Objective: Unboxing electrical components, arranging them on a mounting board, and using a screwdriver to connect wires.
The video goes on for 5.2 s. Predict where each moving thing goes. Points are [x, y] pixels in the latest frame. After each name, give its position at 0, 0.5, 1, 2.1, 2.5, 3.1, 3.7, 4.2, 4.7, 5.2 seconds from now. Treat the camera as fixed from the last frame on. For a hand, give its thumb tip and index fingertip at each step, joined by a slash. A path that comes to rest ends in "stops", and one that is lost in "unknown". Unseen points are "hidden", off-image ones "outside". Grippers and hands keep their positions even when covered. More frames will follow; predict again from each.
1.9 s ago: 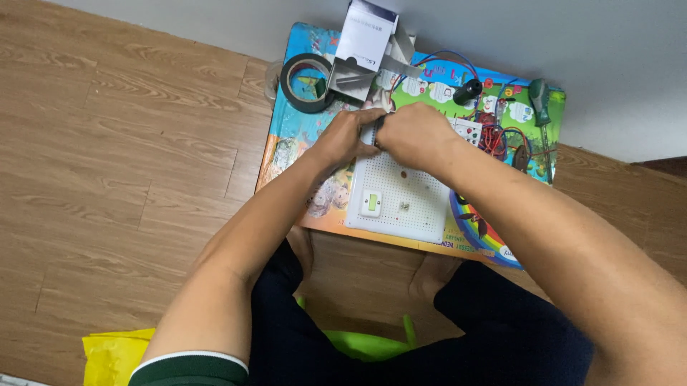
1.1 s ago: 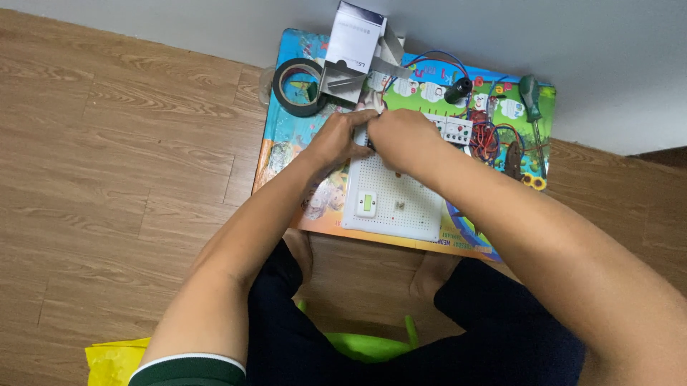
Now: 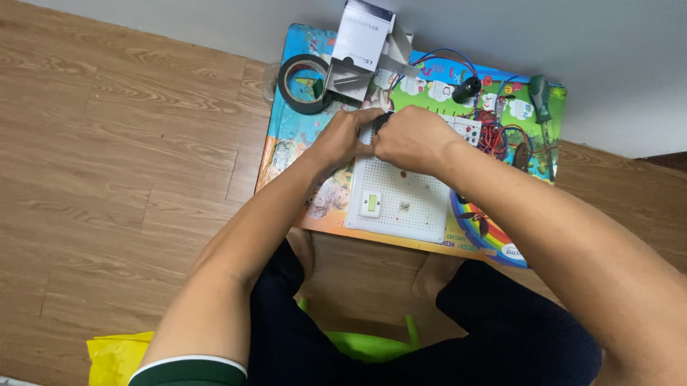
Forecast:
red-handled screwdriver: hidden hidden hidden [405, 128] [589, 165] [628, 179] [633, 162] [602, 163] [477, 116] [467, 114]
white and blue cardboard box: [361, 44] [361, 44] [361, 44] [361, 44] [365, 28] [374, 23] [379, 11] [374, 18] stops
left hand: [380, 149]/[388, 114] [375, 153]/[388, 113] [377, 153]/[389, 114] [373, 159]/[380, 113] [386, 50]/[335, 29] [354, 35]/[368, 9] [405, 82]/[403, 29] [409, 162]/[432, 105] [410, 136]/[439, 106] [415, 122]/[442, 107]
right hand: [397, 140]/[396, 149] [402, 151]/[400, 134] [399, 140]/[391, 130] [413, 138]/[423, 133] [594, 167]/[600, 163] [626, 185]/[641, 178] [630, 172]/[633, 167] [594, 182]/[612, 161] [474, 103]/[484, 100] [464, 100]/[470, 98]

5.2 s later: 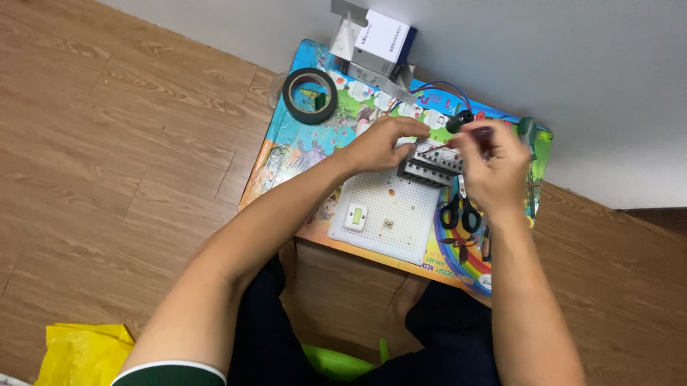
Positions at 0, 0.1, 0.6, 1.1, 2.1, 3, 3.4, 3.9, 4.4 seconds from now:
red-handled screwdriver: [455, 143] [513, 138] [474, 171] [471, 156] [453, 133] stops
left hand: [407, 145]/[434, 134] [416, 149]/[431, 139] [426, 137]/[431, 139] [411, 136]/[426, 125] [430, 146]/[440, 142] [428, 152]/[431, 148] [429, 151]/[427, 153] [430, 148]/[437, 149] [427, 150]/[434, 148]
right hand: [454, 129]/[460, 128] [518, 119]/[508, 127] [466, 171]/[465, 158] [465, 154]/[467, 144] [437, 131]/[456, 114] [443, 132]/[459, 103] [447, 133]/[457, 104] [439, 128]/[454, 116] [439, 131]/[445, 113]

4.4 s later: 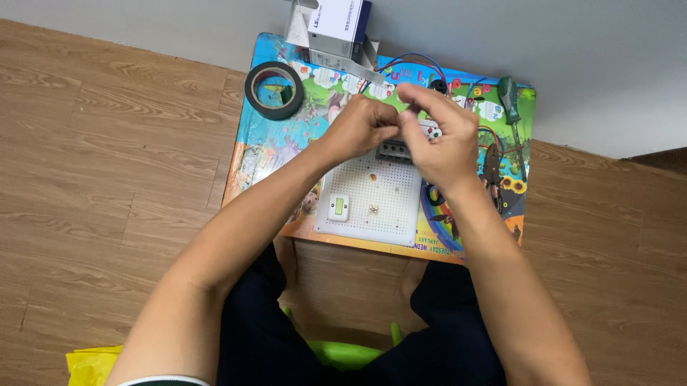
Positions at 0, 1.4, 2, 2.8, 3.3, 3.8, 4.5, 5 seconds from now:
red-handled screwdriver: [412, 110] [414, 111] [428, 105] hidden hidden hidden [478, 322] [502, 168]
white perforated mounting board with breakers: [374, 184] [374, 184] [374, 184] [374, 184] [374, 184] [376, 182] [366, 205] [367, 213]
small white switch with green rocker: [339, 207] [339, 207] [339, 209] [281, 163] [278, 163] stops
left hand: [399, 128]/[405, 126] [374, 179]/[368, 157] [322, 221]/[335, 195] [276, 186]/[280, 153] [293, 170]/[288, 149] [343, 195]/[325, 195] [305, 209]/[294, 210] [322, 193]/[313, 168]
right hand: [400, 107]/[400, 86] [418, 102]/[429, 72] [432, 93]/[443, 74] [370, 219]/[372, 202] [429, 237]/[437, 231] [408, 225]/[421, 228] [404, 250]/[419, 264] [499, 129]/[498, 117]

